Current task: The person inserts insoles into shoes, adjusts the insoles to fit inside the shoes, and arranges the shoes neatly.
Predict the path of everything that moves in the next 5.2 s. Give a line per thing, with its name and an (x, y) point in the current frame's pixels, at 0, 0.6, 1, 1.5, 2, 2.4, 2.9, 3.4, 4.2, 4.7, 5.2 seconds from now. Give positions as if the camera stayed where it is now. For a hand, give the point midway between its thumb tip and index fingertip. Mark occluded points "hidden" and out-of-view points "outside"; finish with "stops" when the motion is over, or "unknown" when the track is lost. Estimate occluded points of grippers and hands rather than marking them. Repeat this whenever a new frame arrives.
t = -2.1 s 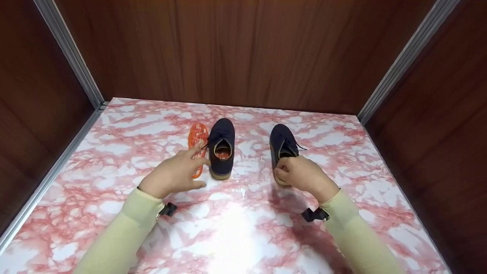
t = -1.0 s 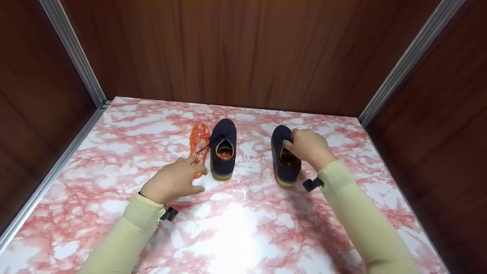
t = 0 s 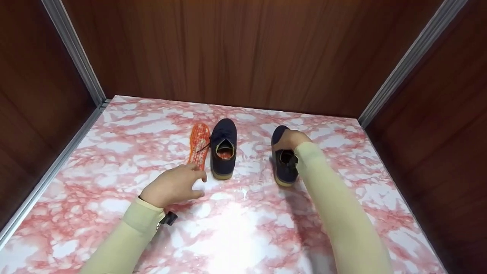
navy lace-up shoe with yellow lining: (285, 156) (285, 156) (280, 153) (279, 145) (279, 146) (278, 147) (278, 151) (278, 153) (278, 160) (277, 164) (278, 169)
right hand: (282, 144) (282, 146) (276, 143) (270, 139) (283, 143) (284, 143) (284, 146) (284, 148) (285, 155) (285, 160) (286, 164)

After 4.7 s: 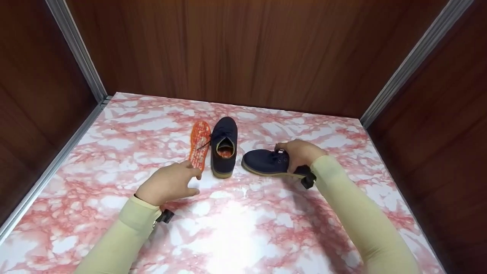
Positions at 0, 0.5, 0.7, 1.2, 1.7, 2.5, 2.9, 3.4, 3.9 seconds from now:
navy lace-up shoe with yellow lining: (278, 164) (278, 168) (278, 171) (278, 175) (278, 178) (276, 185) (276, 186) (275, 188) (260, 190)
right hand: (286, 159) (286, 164) (286, 166) (286, 170) (284, 174) (282, 181) (283, 181) (281, 182) (267, 185)

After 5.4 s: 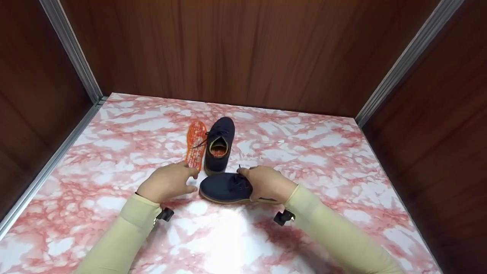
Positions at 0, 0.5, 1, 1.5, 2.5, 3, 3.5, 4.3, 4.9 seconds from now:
navy lace-up shoe with yellow lining: (242, 189) (225, 189) stops
orange patterned insole: (196, 146) (196, 146) (196, 146) (196, 146) (191, 147) (186, 146) (180, 145) (175, 147) (171, 148)
navy lace-up shoe with orange insole: (219, 145) (219, 145) (219, 145) (216, 144) (219, 133) stops
left hand: (200, 182) (205, 180) (212, 181) (209, 181) (204, 187) (203, 189) (201, 190) (199, 193) (198, 194)
right hand: (248, 182) (243, 170) (231, 142) (213, 131) (193, 147) (189, 153) (185, 151) (185, 154) (178, 153)

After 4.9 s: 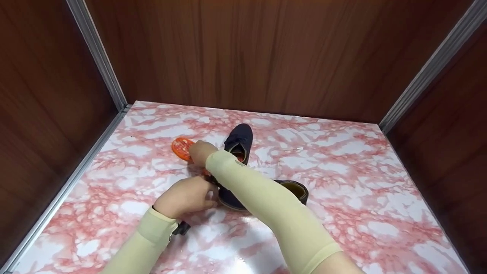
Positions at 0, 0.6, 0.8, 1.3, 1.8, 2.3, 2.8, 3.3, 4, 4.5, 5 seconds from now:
navy lace-up shoe with yellow lining: (240, 200) (240, 200) (240, 200) (240, 200) (264, 197) (269, 199) (270, 197) (271, 197) (272, 197) stops
orange patterned insole: (191, 155) (192, 150) (192, 154) (199, 150) (208, 152) (227, 152) (234, 147) (251, 143) (262, 149) (276, 156) (291, 162)
left hand: (217, 201) (217, 202) (217, 201) (229, 194) (234, 190) (249, 193) stops
right hand: (198, 159) (200, 146) (204, 151) (208, 151) (218, 151) (236, 148) (244, 146) (258, 142) (269, 148) (284, 154) (299, 161)

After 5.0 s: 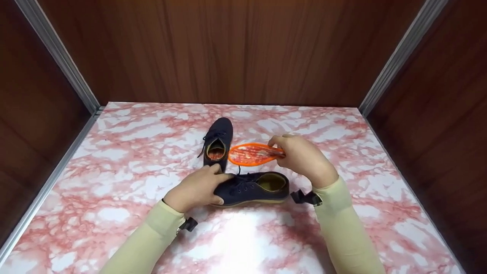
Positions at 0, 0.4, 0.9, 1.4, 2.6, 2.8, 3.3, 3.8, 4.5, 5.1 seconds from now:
orange patterned insole: (269, 154) (275, 157) (274, 163) (280, 163) (295, 166) (296, 166) (301, 166) (299, 169) (299, 169) (293, 172)
left hand: (234, 188) (233, 187) (233, 188) (233, 187) (234, 181) (247, 181) (267, 191) (256, 194) (247, 192) (246, 193)
right hand: (278, 152) (284, 154) (281, 161) (288, 160) (305, 164) (308, 164) (311, 163) (308, 166) (307, 167) (297, 169)

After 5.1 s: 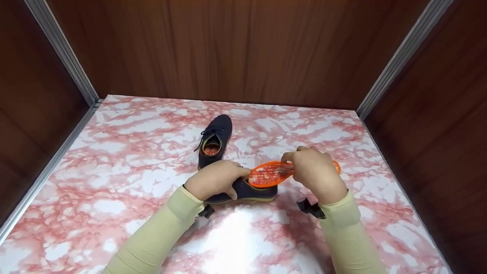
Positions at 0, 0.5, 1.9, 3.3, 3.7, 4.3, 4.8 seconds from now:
right hand: (294, 167) (287, 170) (283, 171) (283, 172) (284, 171) stops

